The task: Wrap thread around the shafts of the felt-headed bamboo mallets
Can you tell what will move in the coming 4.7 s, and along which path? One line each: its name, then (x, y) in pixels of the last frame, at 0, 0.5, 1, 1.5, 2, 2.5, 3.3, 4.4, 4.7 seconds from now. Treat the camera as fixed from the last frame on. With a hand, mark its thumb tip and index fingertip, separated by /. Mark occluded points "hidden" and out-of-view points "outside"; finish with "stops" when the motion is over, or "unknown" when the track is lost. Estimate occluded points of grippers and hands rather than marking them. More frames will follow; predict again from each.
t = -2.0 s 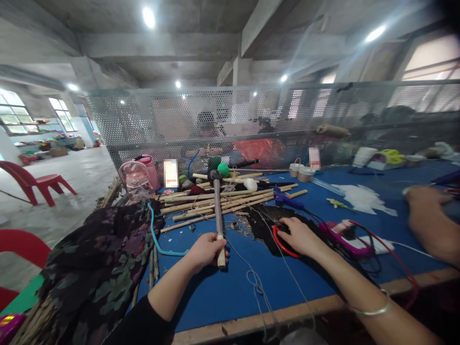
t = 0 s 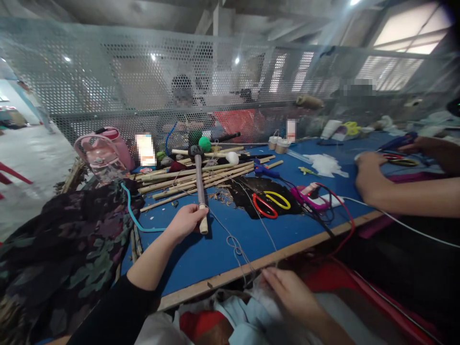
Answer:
grey thread: (236, 247) (232, 246) (231, 244) (233, 239) stops
left hand: (212, 209)/(203, 216) (212, 209)/(204, 217) (211, 209)/(204, 216) (213, 207)/(204, 215) (210, 201)/(203, 209) (213, 204)/(204, 213) (214, 206)/(214, 213) (214, 211)/(204, 217) (214, 207)/(210, 216)
right hand: (257, 278)/(260, 295) (219, 179)/(219, 189) (203, 196)/(206, 196) (205, 199)/(209, 201) (203, 199)/(209, 202) stops

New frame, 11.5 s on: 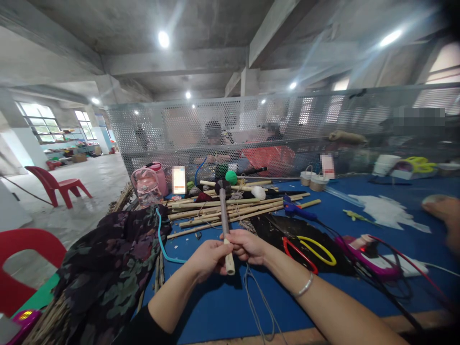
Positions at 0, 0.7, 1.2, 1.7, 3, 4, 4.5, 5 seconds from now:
bamboo mallet with dark felt head and grey-wrapped shaft: (225, 222) (225, 222) (224, 223) (225, 222) (216, 220) (220, 221) (222, 222) (226, 221)
grey thread: (252, 287) (250, 286) (251, 286) (251, 285) (260, 276) (262, 280) stops
left hand: (236, 243)/(231, 258) (233, 247)/(231, 256) (237, 248)/(230, 260) (236, 250)/(234, 257) (215, 233)/(219, 242) (232, 236)/(230, 239) (233, 241)/(220, 254) (234, 246)/(223, 258)
right hand: (224, 236)/(226, 240) (222, 238)/(227, 242) (222, 239)/(226, 244) (222, 238)/(228, 242) (232, 225)/(236, 214) (223, 243)/(219, 243) (222, 242)/(225, 243) (221, 240)/(227, 245)

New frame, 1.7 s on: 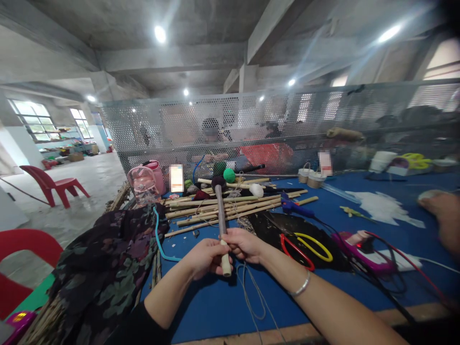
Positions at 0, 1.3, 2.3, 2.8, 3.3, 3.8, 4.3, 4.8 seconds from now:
bamboo mallet with dark felt head and grey-wrapped shaft: (222, 220) (213, 218) (218, 220) (220, 220) stops
grey thread: (248, 283) (257, 273) stops
left hand: (233, 248)/(231, 255) (213, 232)/(217, 241) (229, 234)/(227, 237) (231, 240)/(218, 252) (231, 244)/(220, 256) (235, 246)/(224, 254) (233, 246)/(222, 252) (235, 246)/(225, 254)
right hand: (219, 236)/(225, 240) (229, 223)/(233, 212) (221, 241)/(216, 241) (220, 241)/(223, 242) (218, 238)/(224, 243) stops

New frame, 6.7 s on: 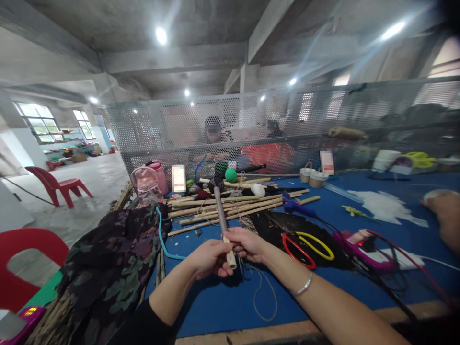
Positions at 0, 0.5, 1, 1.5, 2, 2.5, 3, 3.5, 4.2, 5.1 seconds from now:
left hand: (236, 243)/(235, 259) (231, 243)/(232, 256) (233, 239)/(222, 250) (229, 239)/(223, 250) (221, 245)/(224, 242) (221, 245)/(224, 239) (223, 243)/(223, 242) (235, 250)/(233, 239) (232, 251)/(234, 248) (237, 245)/(227, 249)

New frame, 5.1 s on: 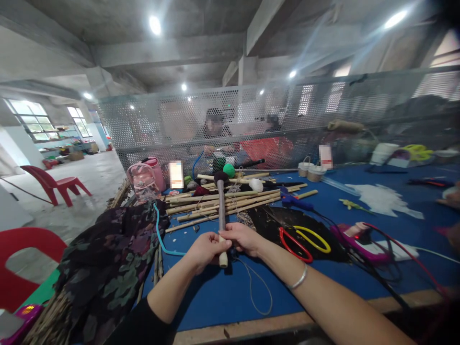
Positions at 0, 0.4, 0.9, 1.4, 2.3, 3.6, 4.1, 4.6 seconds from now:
bamboo mallet with dark felt head and grey-wrapped shaft: (222, 214) (221, 213) (221, 214) (220, 214) (220, 214) (214, 216) (207, 214) (206, 215)
grey thread: (250, 270) (247, 269) (246, 269) (245, 269) (246, 269) (245, 271) (253, 287) (262, 305)
left hand: (234, 241)/(224, 245) (231, 239)/(229, 247) (230, 241)/(228, 250) (232, 239)/(229, 247) (230, 246)/(230, 247) (221, 238)/(222, 240) (210, 230)/(209, 237) (211, 234)/(208, 240)

